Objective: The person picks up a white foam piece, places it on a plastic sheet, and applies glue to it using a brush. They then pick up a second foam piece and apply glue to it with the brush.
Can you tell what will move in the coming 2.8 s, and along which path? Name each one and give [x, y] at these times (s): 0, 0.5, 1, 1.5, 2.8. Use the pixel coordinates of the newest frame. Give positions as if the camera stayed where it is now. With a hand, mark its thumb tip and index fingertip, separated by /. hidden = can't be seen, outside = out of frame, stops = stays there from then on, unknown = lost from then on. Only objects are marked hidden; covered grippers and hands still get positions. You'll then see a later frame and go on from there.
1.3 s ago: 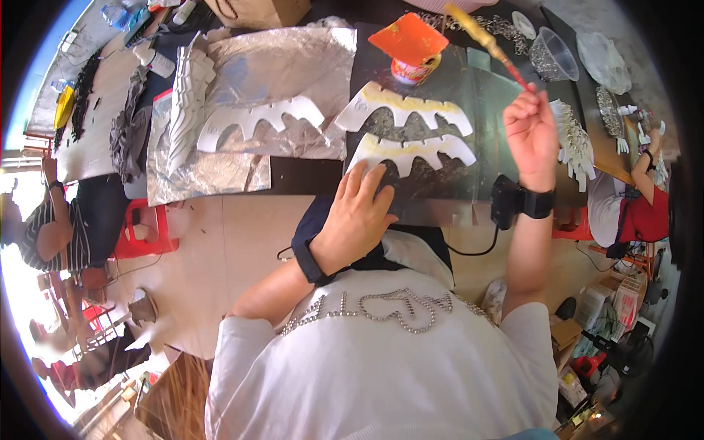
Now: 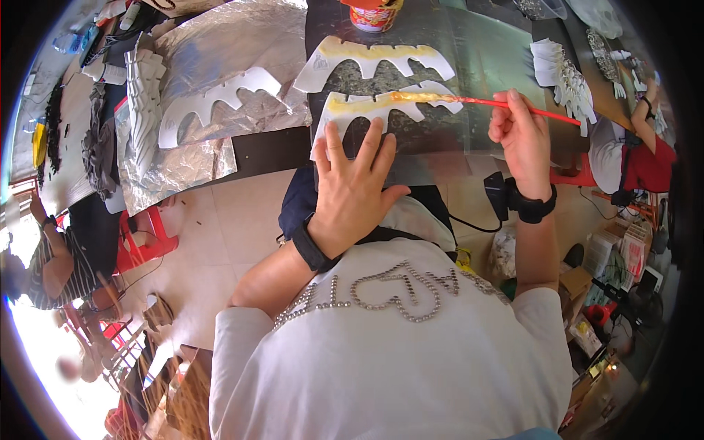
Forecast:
red-handled glue brush: [484, 102] [508, 107] [515, 115] [449, 118] hidden
right hand: [515, 92]/[495, 98] [533, 106]/[520, 103] [540, 130]/[530, 119] [487, 128]/[470, 115] unknown

